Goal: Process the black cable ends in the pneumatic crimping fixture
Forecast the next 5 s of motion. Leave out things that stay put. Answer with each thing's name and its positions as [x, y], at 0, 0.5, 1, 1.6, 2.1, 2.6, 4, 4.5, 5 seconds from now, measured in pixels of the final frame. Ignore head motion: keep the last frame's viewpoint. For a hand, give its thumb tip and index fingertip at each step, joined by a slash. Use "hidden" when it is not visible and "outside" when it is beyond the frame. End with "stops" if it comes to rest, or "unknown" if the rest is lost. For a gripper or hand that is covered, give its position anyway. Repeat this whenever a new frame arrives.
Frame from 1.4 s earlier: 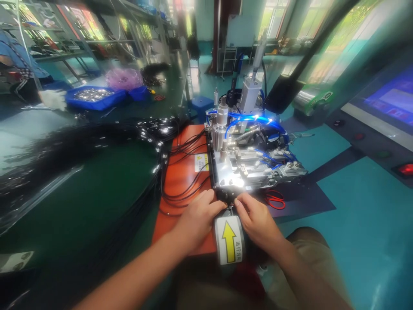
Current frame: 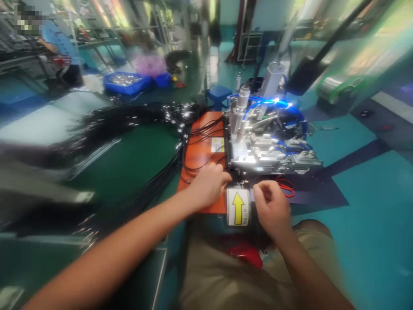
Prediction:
black cable: [190, 183] [197, 179] [208, 174] stops
black cable: hidden hidden hidden [165, 162] [205, 163] [247, 196] [247, 188] stops
left hand: [226, 182]/[230, 183] [217, 165]/[221, 166] [151, 164]/[147, 162] [162, 167]/[158, 170] [209, 164]/[208, 165] [247, 204]/[252, 200] [241, 192]/[243, 193] stops
right hand: [255, 188]/[256, 190] [241, 229]/[237, 233] [220, 251]/[220, 258] [214, 247]/[215, 257] [213, 247]/[213, 200] [258, 213]/[254, 198] [263, 194]/[258, 193] [270, 195]/[264, 186] [265, 202]/[258, 187]

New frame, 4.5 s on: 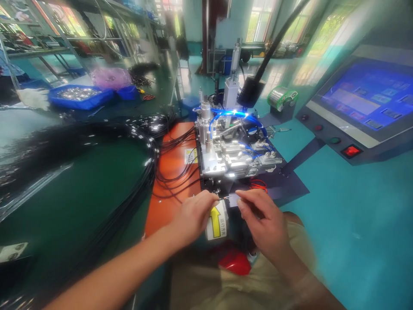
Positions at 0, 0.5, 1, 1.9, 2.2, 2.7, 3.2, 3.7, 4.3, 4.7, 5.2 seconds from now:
left hand: [213, 205]/[218, 205] [215, 204]/[218, 205] [214, 203]/[217, 204] [215, 203]/[217, 205] [216, 205]/[218, 202] [215, 204]/[217, 206] [214, 205]/[217, 207] [213, 203]/[215, 205] [214, 207]/[212, 215] [214, 207]/[215, 207] [211, 203]/[213, 206]
right hand: [241, 203]/[235, 195] [239, 211]/[230, 197] [231, 215]/[225, 198] [230, 203]/[226, 204] [228, 205]/[224, 204] [228, 205]/[228, 197] [225, 199]/[224, 202] [222, 195]/[221, 197] [221, 195]/[221, 201] [224, 200]/[232, 209] [233, 189]/[235, 198]

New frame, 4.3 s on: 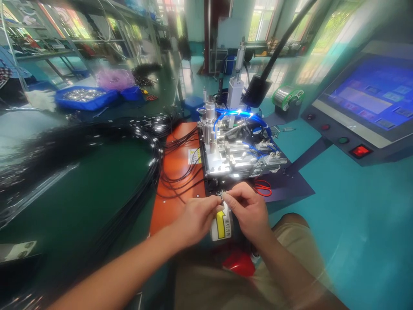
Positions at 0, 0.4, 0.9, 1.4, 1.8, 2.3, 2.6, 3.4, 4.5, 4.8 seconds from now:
black cable: [220, 199] [222, 200] [220, 199] [218, 197] [217, 193] stops
left hand: [219, 208]/[217, 216] [219, 207]/[220, 208] [216, 203]/[218, 206] [216, 202]/[217, 206] [214, 197]/[217, 196] [208, 194]/[217, 194] stops
right hand: [226, 196]/[227, 201] [229, 201]/[237, 210] [238, 190]/[240, 199] [230, 193]/[231, 200] [227, 188]/[230, 197] [226, 186]/[228, 195] stops

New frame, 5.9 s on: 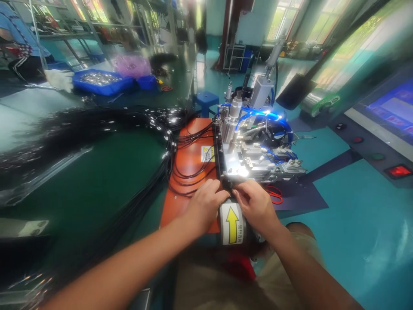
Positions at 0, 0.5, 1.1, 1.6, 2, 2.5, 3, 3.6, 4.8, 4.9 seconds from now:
right hand: [236, 192]/[233, 193] [241, 191]/[239, 195] [242, 190]/[240, 195] [243, 191]/[238, 192] [243, 192]/[240, 195] [242, 191]/[240, 196] [240, 189]/[241, 199] [242, 190]/[241, 198] [240, 231]/[239, 236] [235, 238]/[235, 244]

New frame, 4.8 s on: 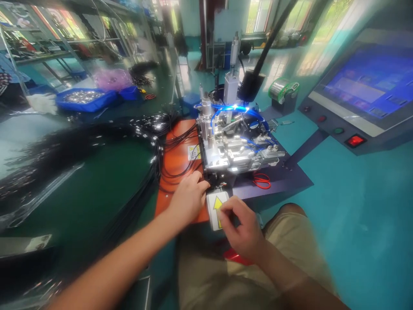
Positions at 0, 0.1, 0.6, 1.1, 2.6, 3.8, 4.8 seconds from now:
black cable: [209, 185] [209, 185] [210, 184] [186, 183] stops
black cable: hidden hidden hidden hidden [182, 206] [190, 196] [187, 197]
left hand: [204, 189]/[208, 189] [204, 189]/[208, 189] [204, 191]/[207, 192] [163, 165]/[173, 162] [177, 203]/[182, 201] [225, 205]/[229, 203] [222, 203]/[226, 200]
right hand: [223, 214]/[223, 218] [220, 221]/[220, 225] [224, 227]/[223, 226] [224, 242]/[220, 245] [211, 252]/[201, 228] [233, 202]/[233, 204] [234, 201]/[233, 204]

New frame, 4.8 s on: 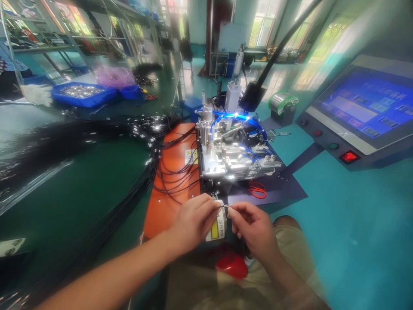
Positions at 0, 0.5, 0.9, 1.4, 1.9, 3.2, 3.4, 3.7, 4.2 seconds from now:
left hand: [217, 213]/[221, 210] [215, 211]/[214, 216] [215, 210]/[217, 212] stops
right hand: [229, 211]/[228, 214] [224, 213]/[219, 216] [236, 213]/[231, 201] [230, 220]/[226, 200] [230, 208]/[224, 203] [224, 203]/[224, 209] [224, 203]/[223, 208] [222, 203]/[222, 208] [223, 207]/[225, 207]

